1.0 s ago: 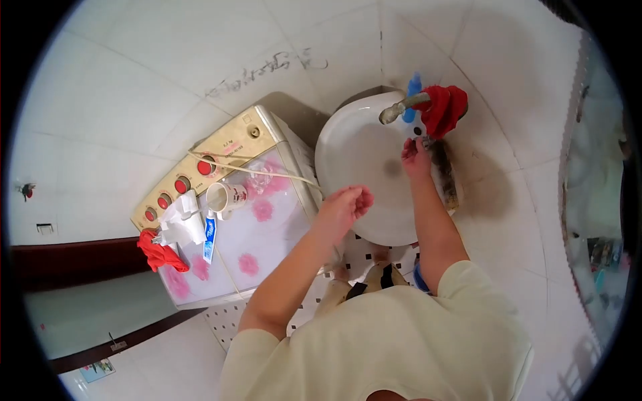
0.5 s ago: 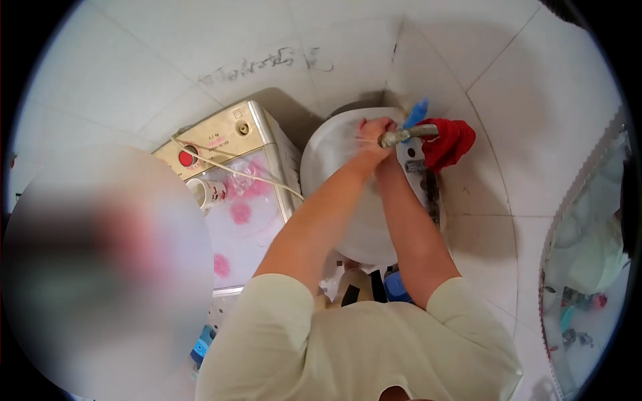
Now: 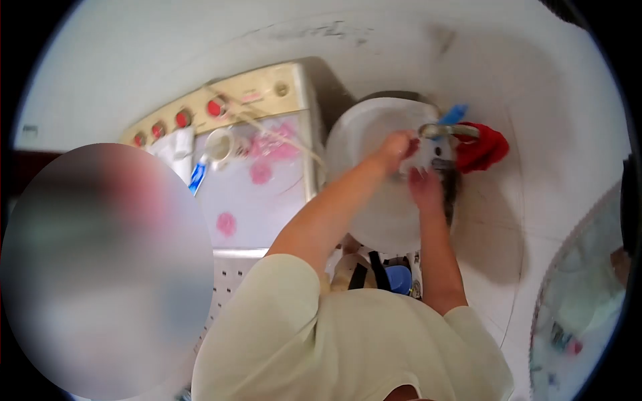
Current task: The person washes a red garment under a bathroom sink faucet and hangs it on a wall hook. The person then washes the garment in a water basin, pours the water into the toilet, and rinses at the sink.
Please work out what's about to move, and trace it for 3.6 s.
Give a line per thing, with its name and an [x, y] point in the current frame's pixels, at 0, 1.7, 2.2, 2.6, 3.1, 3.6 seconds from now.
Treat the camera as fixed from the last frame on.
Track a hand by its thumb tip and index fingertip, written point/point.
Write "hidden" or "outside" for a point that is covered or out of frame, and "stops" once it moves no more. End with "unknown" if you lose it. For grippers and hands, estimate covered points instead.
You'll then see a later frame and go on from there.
left hand: [414, 133]/[420, 136] [216, 375]/[217, 373] [194, 366]/[196, 365] [188, 367]/[190, 365] [167, 356]/[165, 352] [91, 316]/[92, 314]
right hand: [433, 168]/[422, 165] [126, 351]/[128, 345] [127, 307]/[128, 307] [111, 326]/[115, 328] [125, 291]/[126, 289] [112, 265]/[112, 259]

